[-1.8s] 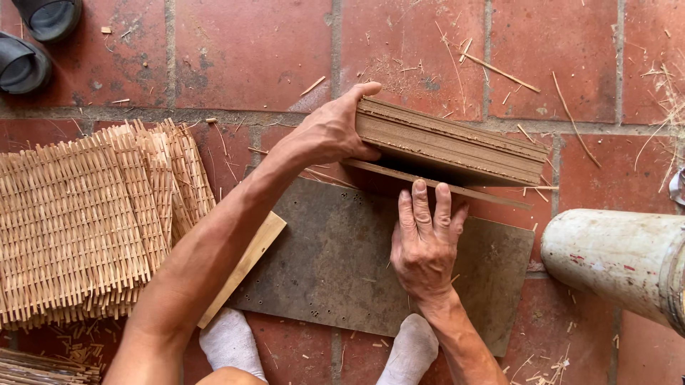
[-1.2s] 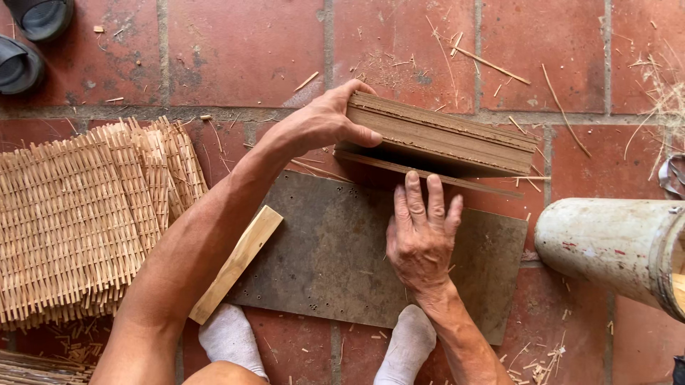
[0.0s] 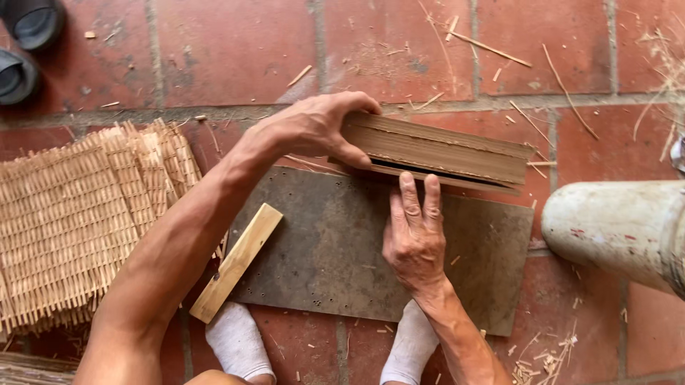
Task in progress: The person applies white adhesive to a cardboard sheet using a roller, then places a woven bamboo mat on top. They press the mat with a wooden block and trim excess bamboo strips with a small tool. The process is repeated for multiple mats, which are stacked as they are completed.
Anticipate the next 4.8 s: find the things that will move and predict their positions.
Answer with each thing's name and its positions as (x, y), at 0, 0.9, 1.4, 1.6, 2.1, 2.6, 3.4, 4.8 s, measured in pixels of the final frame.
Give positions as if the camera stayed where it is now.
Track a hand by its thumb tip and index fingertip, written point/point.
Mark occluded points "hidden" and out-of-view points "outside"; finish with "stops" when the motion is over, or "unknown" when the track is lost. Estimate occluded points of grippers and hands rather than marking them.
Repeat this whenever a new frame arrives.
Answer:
stack of brown cardboard sheets: (433, 152) (436, 137) (439, 136) (441, 138) (432, 133) (438, 133) (427, 122) (340, 94)
left hand: (363, 168)/(372, 109) (369, 133)/(378, 83) (339, 132)/(339, 71) (330, 139)/(329, 68) (350, 155)/(337, 96) (372, 138)/(370, 125) (367, 120)/(349, 124) outside
right hand: (399, 214)/(397, 193) (388, 204)/(396, 175) (461, 184)/(548, 156) (458, 175)/(488, 137) (452, 170)/(463, 151) (476, 129)/(476, 136) (459, 112)/(476, 127) (351, 90)/(367, 90)

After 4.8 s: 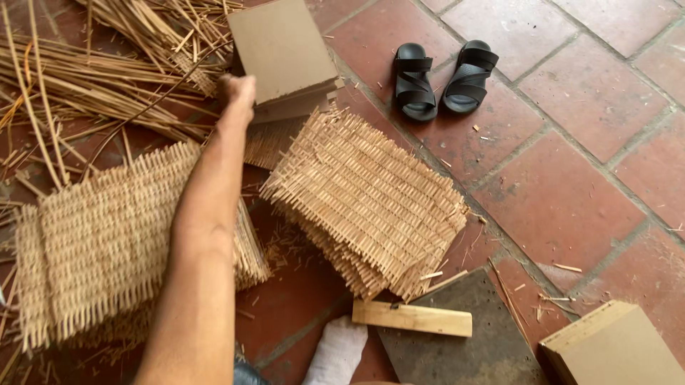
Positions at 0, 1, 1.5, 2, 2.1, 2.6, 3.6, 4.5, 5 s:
stack of brown cardboard sheets: (281, 53) (300, 56) (491, 111) (578, 218) (588, 217) (574, 227) (573, 229) (582, 227) (580, 226)
left hand: (262, 68)/(229, 64) (281, 85)/(263, 90) (422, 83)/(416, 66) (515, 199)/(523, 148) (529, 175)/(530, 143) (504, 141)/(520, 166) (510, 191)/(520, 179) (506, 204)/(530, 178) (502, 205)/(521, 189)
right hand: (600, 344)/(609, 357) (340, 72)/(339, 81) (549, 146)/(568, 102) (616, 282)/(670, 246) (652, 285)/outside outside/(656, 265) (622, 282)/(622, 271) (601, 281)/(610, 267) (612, 283)/(621, 267)

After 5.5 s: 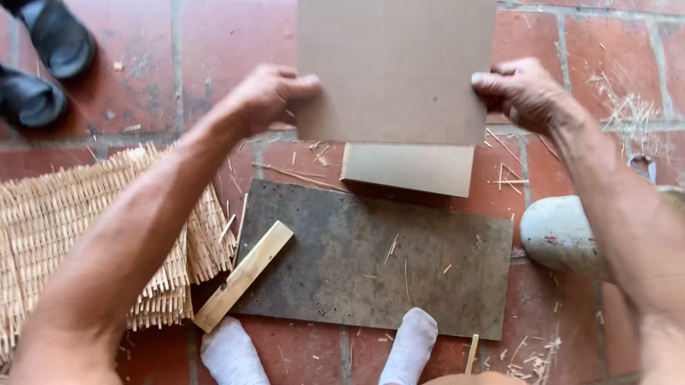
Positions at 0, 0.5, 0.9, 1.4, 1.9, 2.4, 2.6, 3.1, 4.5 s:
stack of brown cardboard sheets: (394, 66) (416, 141) (416, 137) (417, 132) (417, 124) (403, 135) stops
woven bamboo mat: (64, 251) (64, 251) (64, 251) (64, 251) (64, 251) (64, 251) (64, 251) (64, 251) (200, 235)
left hand: (313, 83)/(315, 91) (360, 139)/(356, 146) (362, 135)/(354, 140) (363, 132)/(349, 132) (362, 140)/(340, 150) (272, 236)/(271, 235) (247, 265)/(246, 262) (140, 308)/(137, 322) (114, 270)/(109, 252)
right hand: (474, 81)/(466, 80) (467, 145)/(459, 151) (463, 140)/(454, 146) (470, 136)/(457, 142) (465, 157)/(468, 176) (403, 265)/(402, 253) (391, 265)/(390, 250) (392, 268)/(395, 253) (438, 325)/(443, 313)

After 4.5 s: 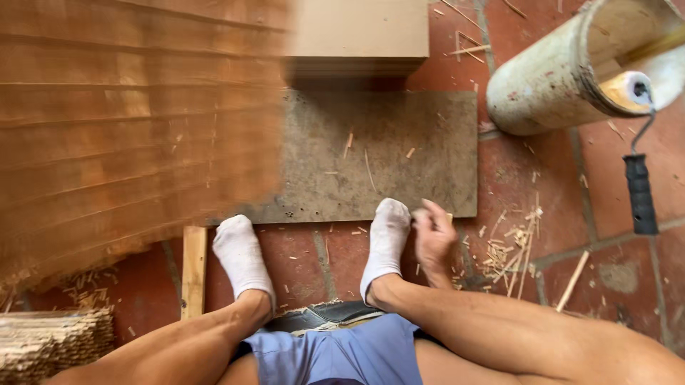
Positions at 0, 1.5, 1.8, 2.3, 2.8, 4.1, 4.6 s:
woven bamboo mat: (134, 128) (323, 150) stops
flat wooden block: (194, 273) (219, 233) (324, 172) (330, 172) stops
small flat bamboo stick tool: hidden (458, 190) (444, 182) (443, 181) (448, 172) (407, 102) (386, 103)
left hand: (52, 169)/(47, 157) (236, 246)/(221, 216) (334, 182)/(341, 160) (339, 188)/(343, 160) (344, 177)/(345, 155) (350, 177)/(343, 150) (351, 175)/(344, 147)
right hand: (418, 213)/(423, 202) (455, 188)/(461, 176) (443, 185)/(444, 179) (442, 184)/(444, 177) (451, 169)/(452, 167) (405, 95)/(404, 104) (386, 99)/(384, 109)

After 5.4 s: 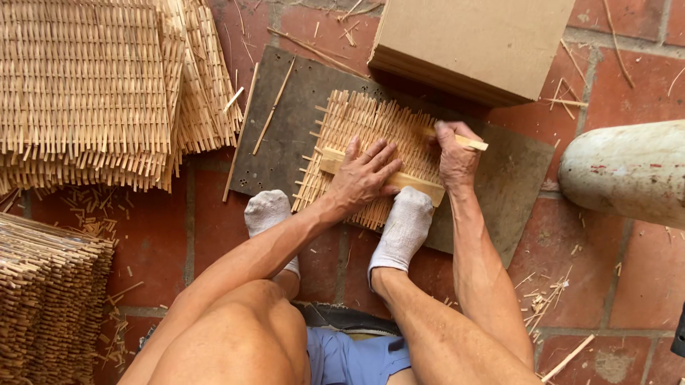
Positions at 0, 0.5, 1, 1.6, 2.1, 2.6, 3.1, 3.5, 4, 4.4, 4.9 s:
small flat bamboo stick tool: (455, 139) (443, 135) (429, 127) (428, 124) (418, 118) (400, 110) (491, 149) (470, 148) (464, 148) (483, 143) (493, 158)
right hand: (440, 124)/(434, 130) (431, 122)/(426, 126) (417, 112)/(414, 118) (417, 113)/(413, 112) (404, 109)/(402, 112) (388, 105)/(384, 105) (475, 133)/(473, 140) (461, 138)/(457, 136) (452, 137)/(447, 136) (478, 129)/(472, 127) (482, 144)/(479, 142)

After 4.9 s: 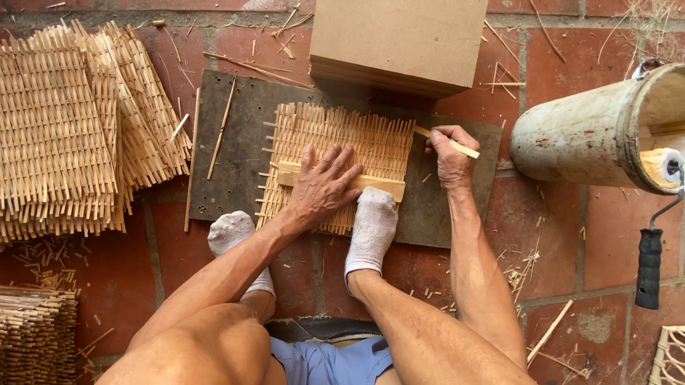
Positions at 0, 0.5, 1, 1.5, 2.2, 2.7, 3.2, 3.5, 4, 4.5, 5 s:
small flat bamboo stick tool: (446, 142) (440, 141) (426, 139) (425, 142) (410, 138) (387, 130) (384, 129) (388, 128) (369, 124) (343, 120) (335, 118)
left hand: (360, 193)/(360, 165) (363, 187)/(368, 165) (365, 185)/(367, 163) (364, 187)/(367, 165) (364, 185)/(368, 164) (365, 181)/(367, 161) stops
right hand: (434, 131)/(431, 130) (427, 134)/(425, 135) (416, 131)/(412, 131) (413, 133)/(410, 134) (395, 131)/(393, 131) (375, 123)/(372, 122) (372, 123)/(369, 122) (376, 117)/(373, 116) (356, 120)/(354, 119) (330, 114)/(328, 112) (321, 114)/(319, 116)

